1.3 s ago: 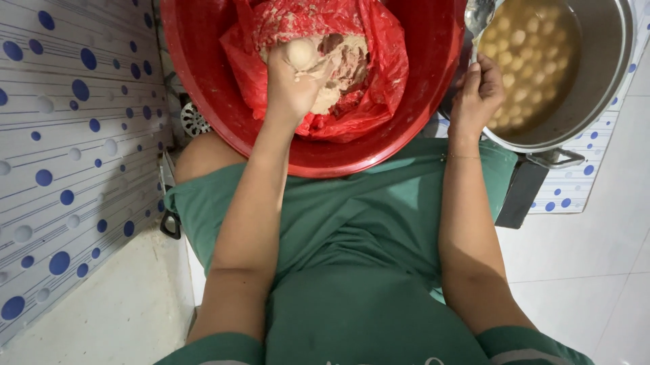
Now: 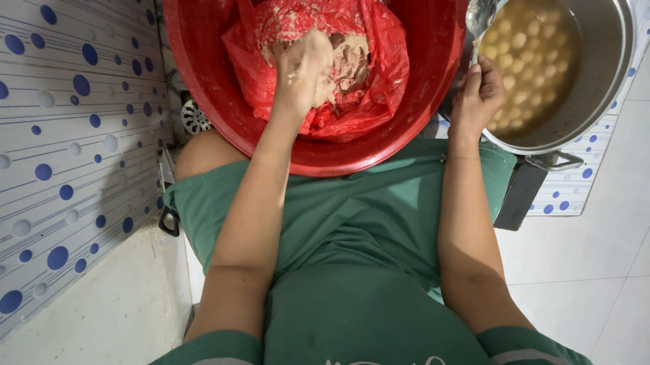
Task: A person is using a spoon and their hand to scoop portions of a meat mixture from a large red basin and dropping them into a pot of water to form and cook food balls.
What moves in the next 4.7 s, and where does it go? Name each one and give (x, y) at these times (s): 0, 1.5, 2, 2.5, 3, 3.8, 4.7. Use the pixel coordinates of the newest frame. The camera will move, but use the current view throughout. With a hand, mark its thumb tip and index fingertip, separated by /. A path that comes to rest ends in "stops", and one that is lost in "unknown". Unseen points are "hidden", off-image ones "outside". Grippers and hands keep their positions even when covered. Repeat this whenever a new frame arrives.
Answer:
metal spoon: (477, 30) (374, 47) (384, 43) (365, 44) (344, 50) (467, 60) (549, 14)
raw meatball: hidden (327, 52) (329, 49) (330, 46) (324, 44) (461, 38) hidden
handful of meat paste: (319, 79) (340, 71) (333, 65) (342, 66) (334, 68) (316, 61) (318, 63)
left hand: (314, 35)/(323, 70) (363, 62)/(349, 58) (354, 43)/(360, 44) (369, 58)/(358, 46) (350, 53)/(335, 64) (323, 65)/(322, 78) (314, 75)/(310, 79)
right hand: (479, 66)/(476, 57) (414, 91)/(402, 73) (421, 91)/(408, 71) (403, 88)/(391, 67) (382, 91)/(367, 71) (481, 100)/(483, 94) (552, 42)/(544, 34)

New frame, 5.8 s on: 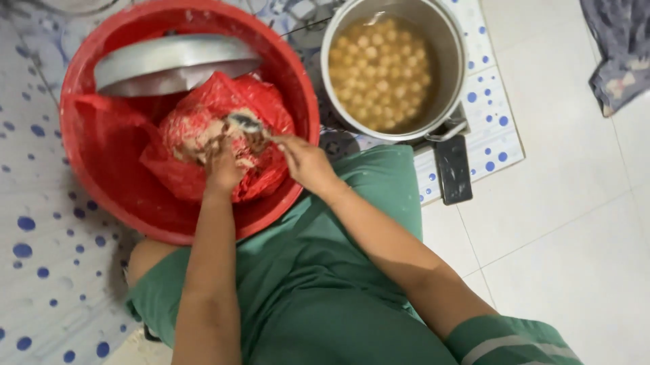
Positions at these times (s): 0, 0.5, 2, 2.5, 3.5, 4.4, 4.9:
handful of meat paste: (223, 147) (222, 146) (171, 161) (177, 164) (207, 169) (200, 170) (214, 171)
left hand: (242, 167)/(227, 138) (246, 164)/(229, 145) (175, 138)/(162, 140) (149, 140)/(193, 158) (211, 146)/(209, 146) (202, 157)/(203, 158) (226, 160)/(213, 159)

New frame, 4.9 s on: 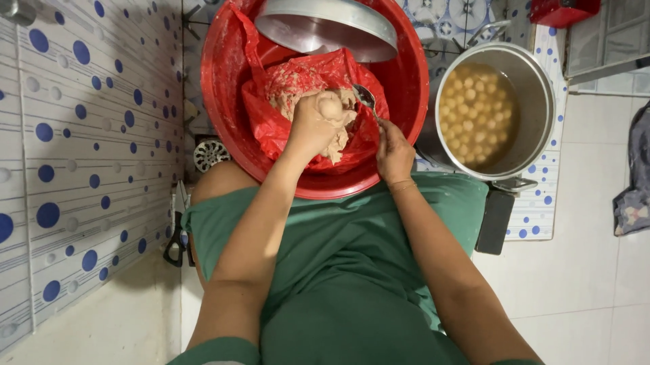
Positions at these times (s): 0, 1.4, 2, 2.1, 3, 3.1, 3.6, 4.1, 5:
metal spoon: (371, 105) (378, 97) (372, 90) (371, 91) (363, 118) (364, 124) (468, 111) (462, 98) (420, 112)
raw meatball: (329, 105) hidden (344, 101) (343, 100) (352, 109) (353, 114) (463, 99) hidden hidden
handful of meat paste: (335, 127) (337, 113) (345, 117) (345, 118) (330, 105) (327, 103) (332, 106) (324, 103) (318, 111)
left hand: (352, 122)/(340, 116) (351, 97)/(349, 112) (358, 116)/(353, 111) (361, 115)/(351, 114) (343, 112)/(342, 110) (349, 118)/(348, 115) (342, 111)/(336, 114) (336, 110)/(330, 105) (325, 134)/(326, 119)
right hand: (381, 129)/(379, 121) (393, 121)/(388, 113) (396, 120)/(389, 110) (394, 121)/(388, 111) (383, 137)/(375, 133) (386, 144)/(379, 140) (477, 129)/(473, 127) (468, 118)/(466, 113) (425, 139)/(421, 130)

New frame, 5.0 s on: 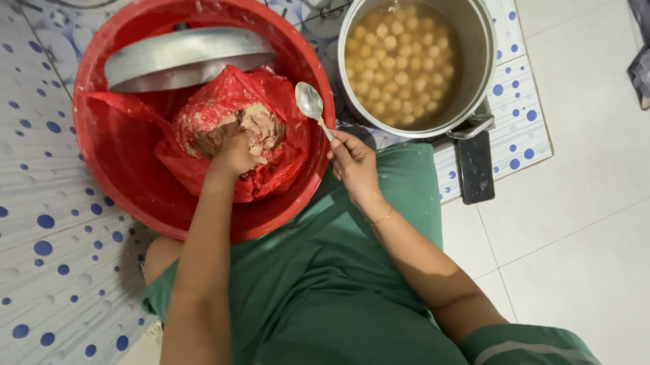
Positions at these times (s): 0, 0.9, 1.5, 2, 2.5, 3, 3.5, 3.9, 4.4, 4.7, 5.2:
metal spoon: (317, 114) (303, 107) stops
handful of meat paste: (242, 140) (231, 160) (228, 164) (244, 166) (231, 174) (243, 167) (225, 172) (238, 167) (230, 165) (225, 161) (232, 170)
left hand: (259, 159)/(255, 142) (235, 136)/(225, 134) (202, 135)/(235, 150) (262, 148)/(245, 144) (239, 143)/(241, 156) (256, 153)/(243, 156) (247, 151)/(233, 138) (255, 151)/(245, 141) (239, 143)/(240, 142) (253, 156)/(235, 141) (257, 155)/(241, 163)
right hand: (334, 140)/(328, 131) (321, 131)/(313, 124) stops

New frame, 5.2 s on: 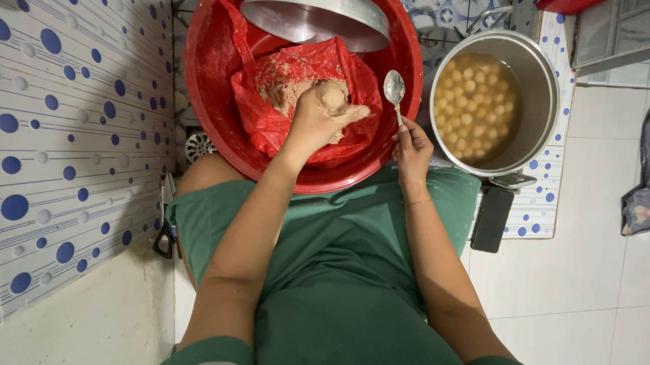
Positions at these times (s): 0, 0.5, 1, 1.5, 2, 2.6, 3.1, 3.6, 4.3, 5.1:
metal spoon: (396, 100) (396, 101) (399, 101) (383, 98) (362, 95) (364, 109) (440, 120) (501, 123) (368, 151) (370, 190)
raw meatball: (332, 97) (334, 102) (333, 97) (339, 101) (337, 98) (349, 100) (434, 106) hidden hidden hidden
handful of meat paste: (335, 120) (336, 121) (336, 120) (341, 115) (339, 118) (328, 95) (333, 99) (327, 105) (353, 126) (360, 150)
left hand: (366, 116)/(346, 118) (362, 120)/(353, 101) (369, 119)/(348, 116) (364, 118)/(354, 102) (365, 103)/(344, 114) (347, 93)/(346, 96) (344, 106)/(340, 108) (335, 120)/(330, 124) (379, 101)/(372, 103) (361, 141)/(362, 136)
right hand: (403, 127)/(399, 118) (404, 128)/(399, 119) (406, 128)/(400, 118) (405, 131)/(397, 118) (391, 129)/(381, 116) (381, 132)/(373, 127) (455, 142)/(449, 140) (503, 146)/(503, 136) (384, 173)/(378, 167) (381, 212)/(374, 199)

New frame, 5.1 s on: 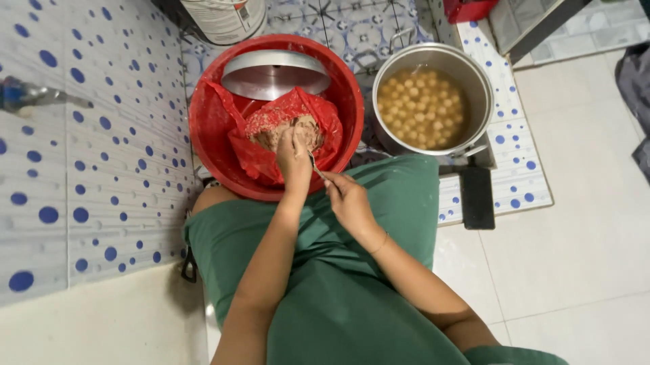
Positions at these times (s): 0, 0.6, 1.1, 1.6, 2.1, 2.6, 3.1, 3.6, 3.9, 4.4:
metal spoon: (314, 165) (335, 170) (337, 179) (315, 174) (314, 169) (293, 174) (299, 154) (360, 121) stops
handful of meat paste: (302, 140) (308, 154) (309, 162) (305, 157) (296, 152) (285, 147) (297, 142) (288, 125) stops
left hand: (298, 132)/(301, 130) (280, 121)/(297, 146) (282, 139)/(298, 160) (290, 131)/(311, 136) (309, 131)/(315, 141) (278, 125)/(284, 127) (282, 125)/(301, 134) (302, 114)/(294, 107) (310, 124)/(299, 128) (308, 121)/(304, 121)
right hand: (327, 181)/(320, 173) (353, 183)/(344, 177) (356, 203)/(348, 192) (348, 199)/(335, 188) (351, 184)/(338, 178) (327, 199)/(314, 188) (334, 170)/(319, 162) (377, 144)/(371, 134) (375, 148)/(370, 138) (370, 144)/(367, 135)

